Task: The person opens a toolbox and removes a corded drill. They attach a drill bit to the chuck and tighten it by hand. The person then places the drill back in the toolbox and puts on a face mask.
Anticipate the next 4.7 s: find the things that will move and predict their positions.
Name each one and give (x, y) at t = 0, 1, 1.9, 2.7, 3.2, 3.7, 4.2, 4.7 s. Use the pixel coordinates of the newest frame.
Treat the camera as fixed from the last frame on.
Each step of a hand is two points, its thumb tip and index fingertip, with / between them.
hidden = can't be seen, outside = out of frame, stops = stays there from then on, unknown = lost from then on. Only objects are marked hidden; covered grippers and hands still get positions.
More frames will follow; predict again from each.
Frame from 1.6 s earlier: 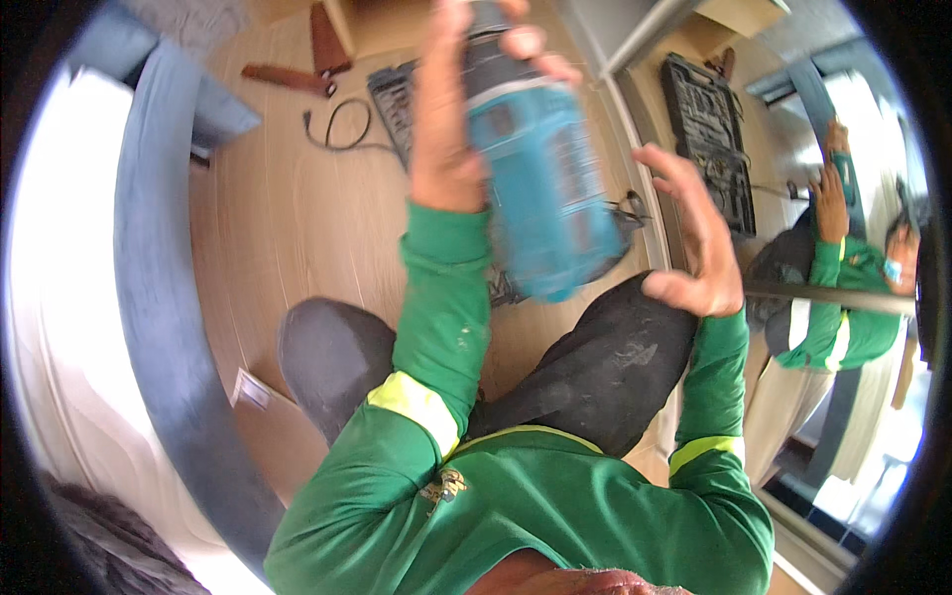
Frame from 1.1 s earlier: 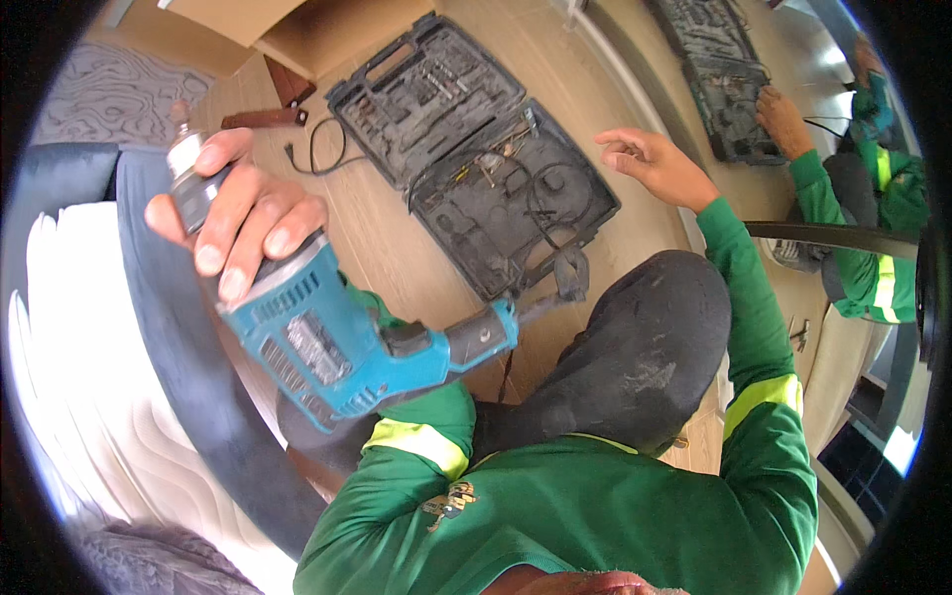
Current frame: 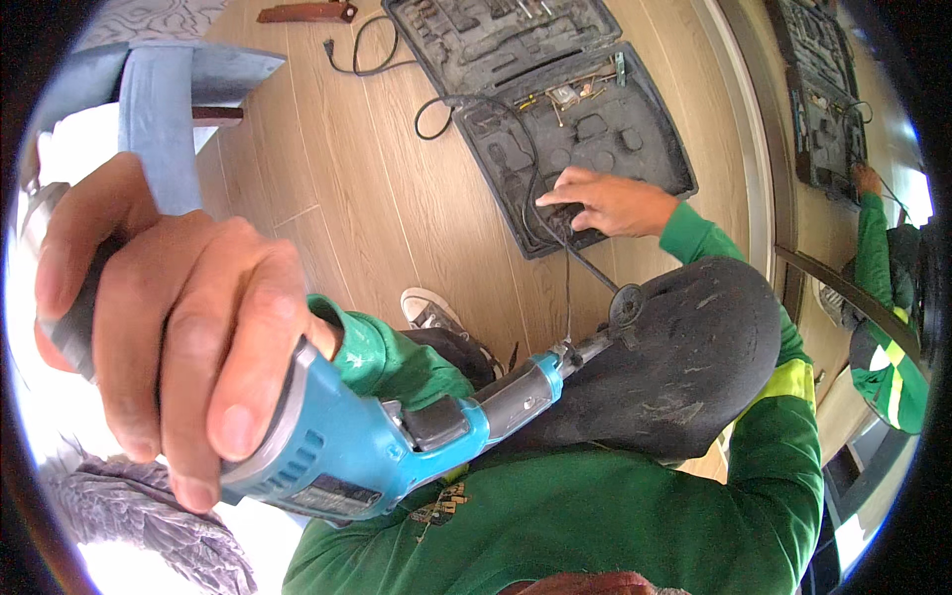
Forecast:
teal corded drill: (305, 431) (604, 312) (482, 452) (483, 418) (484, 407) (472, 395) (488, 398) (481, 405)
black metal chuck key: hidden hidden (599, 334) (594, 298) (591, 266) (552, 292) (552, 286) (530, 284)
left hand: (52, 337)/(70, 310) outside/(749, 40) (519, 419)/(577, 307) (460, 311)/(515, 248) (477, 334)/(529, 228) (461, 315)/(529, 260) (469, 313)/(550, 265) (449, 310)/(534, 287)

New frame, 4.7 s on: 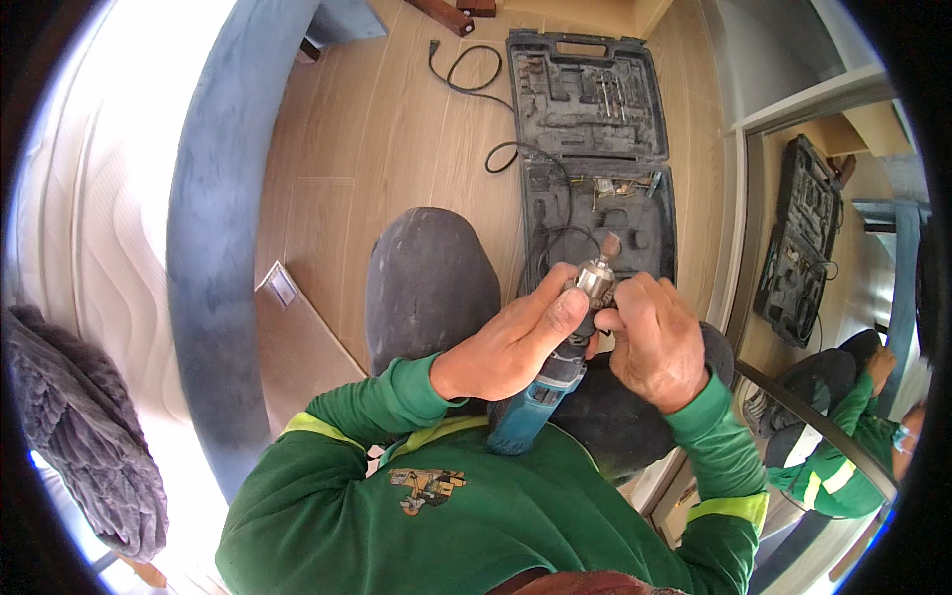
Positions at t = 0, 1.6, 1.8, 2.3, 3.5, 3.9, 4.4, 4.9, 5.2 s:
teal corded drill: (550, 381) (544, 383) (538, 386) (520, 382) (557, 291) (560, 372) (520, 431) (452, 388) (427, 391)
black metal chuck key: (614, 299) (610, 319) (601, 327) hidden hidden hidden (610, 329) (526, 309) (459, 294)
left hand: (577, 295)/(602, 305) (549, 276)/(589, 302) (584, 328)/(593, 303) (600, 342)/(576, 286) (589, 280)/(577, 248) (581, 337)/(577, 310) (547, 259)/(572, 310) (391, 255)/(469, 286) (351, 245)/(448, 271)
right hand: (604, 317)/(618, 296) (614, 345)/(622, 320) (594, 350)/(608, 316) (569, 340)/(583, 285) (609, 297)/(587, 264) (576, 367)/(590, 339) (586, 360)/(601, 352) (540, 323)/(536, 304) (487, 311)/(473, 293)

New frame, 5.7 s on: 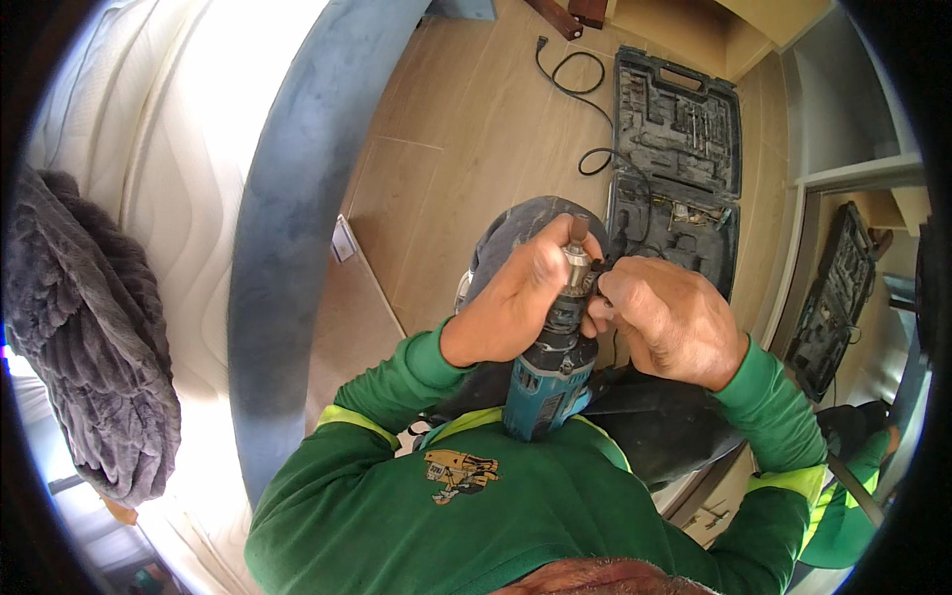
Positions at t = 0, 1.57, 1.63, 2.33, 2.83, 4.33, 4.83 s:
teal corded drill: (550, 372) (560, 366) (563, 367) (558, 364) (565, 367) (644, 359) (631, 326)
black metal chuck key: (598, 274) (616, 305) (625, 314) (594, 279) (598, 279) hidden hidden
left hand: (556, 244)/(600, 268) (581, 261)/(577, 245) (578, 254)/(582, 249) (532, 219)/(578, 251) (593, 282)/(585, 257) (678, 400)/(688, 318) (682, 348)/(652, 296)
right hand: (604, 326)/(608, 303) (590, 339)/(622, 308) (608, 332)/(634, 307) (609, 304)/(616, 281) (600, 315)/(604, 293) (685, 313)/(631, 268) (715, 282)/(636, 233)

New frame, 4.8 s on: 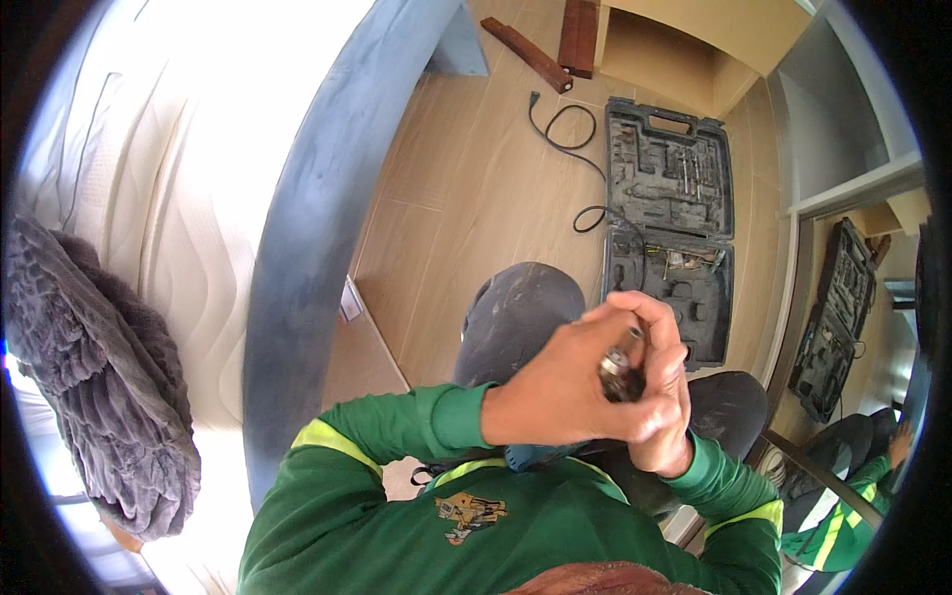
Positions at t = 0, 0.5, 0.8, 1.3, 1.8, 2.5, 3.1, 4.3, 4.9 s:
teal corded drill: (613, 394) (563, 430) (565, 420) (560, 424) (562, 435) (630, 418) (644, 431) (594, 388) (628, 267)
black metal chuck key: hidden (610, 409) (666, 385) (618, 390) hidden hidden hidden hidden hidden
left hand: (661, 411)/(633, 365) (596, 339)/(621, 363) (568, 288)/(610, 344) (552, 278)/(597, 348) (628, 413)/(603, 332) (663, 443)/(654, 374) (675, 459)/(662, 400) (606, 256)/(629, 301) (574, 76)/(623, 123)
right hand: (688, 356)/(620, 306) (592, 429)/(613, 399) (643, 412)/(656, 379) (617, 407)/(631, 379) (616, 404)/(617, 363) (708, 395)/(618, 324) (684, 406)/(636, 359) (700, 286)/(700, 287) (668, 402)/(679, 304)

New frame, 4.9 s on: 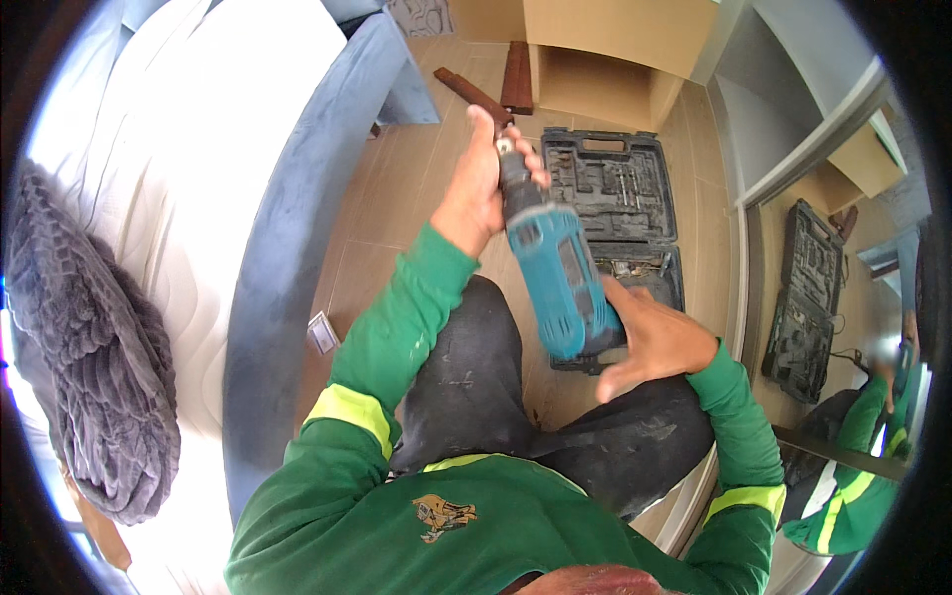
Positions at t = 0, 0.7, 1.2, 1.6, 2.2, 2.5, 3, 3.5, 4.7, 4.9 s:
teal corded drill: (555, 268) (648, 287) (659, 277) (659, 286) (662, 302) stops
left hand: (478, 108)/(522, 139) (410, 330)/(395, 317) (410, 456)/(379, 446) (398, 468)/(371, 457) (401, 474)/(376, 460) (402, 467)/(376, 454) (399, 466)/(374, 453) (398, 471)/(375, 459) (487, 551)/(488, 541) (477, 560)/(474, 547)
right hand: (596, 374)/(596, 286) (660, 332)/(668, 296) (664, 320)/(675, 288) (694, 339)/(686, 305) (611, 346)/(603, 322) (547, 303)/(544, 278) (580, 398)/(578, 369) (564, 442)/(569, 407) (553, 557)/(556, 551) (538, 558)/(539, 549)

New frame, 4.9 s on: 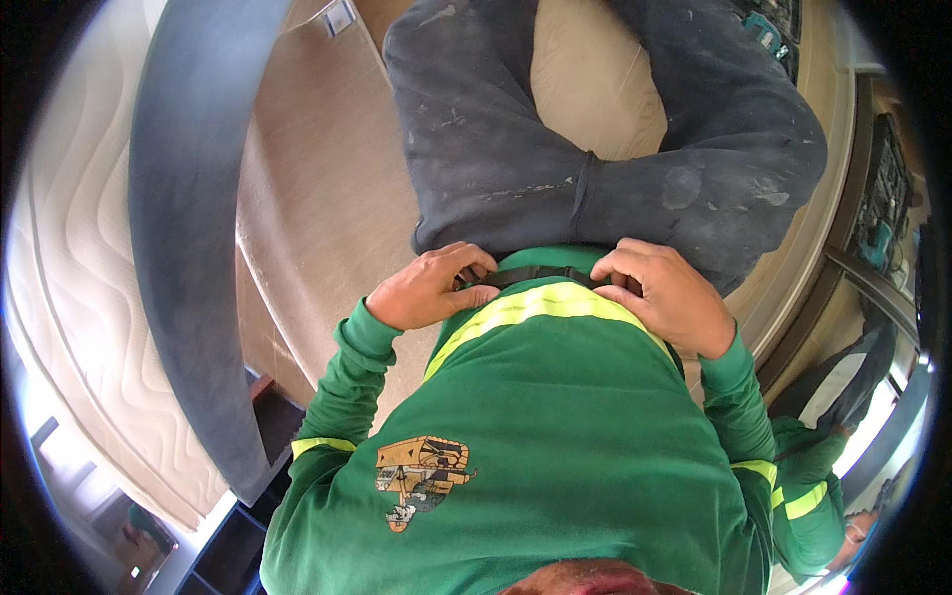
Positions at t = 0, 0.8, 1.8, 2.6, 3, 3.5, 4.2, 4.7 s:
left hand: (497, 293)/(493, 272) (564, 288)/(553, 250) (504, 277)/(505, 254) (519, 279)/(527, 255) (538, 280)/(536, 258) (540, 268)/(543, 264) (450, 233)/(452, 229) (435, 352)/(401, 328)
right hand: (606, 294)/(607, 278) (578, 279)/(586, 261) (639, 320)/(650, 307) (546, 280)/(558, 264) (557, 281)/(563, 256) (564, 279)/(569, 253) (709, 315)/(716, 302) (696, 403)/(700, 395)

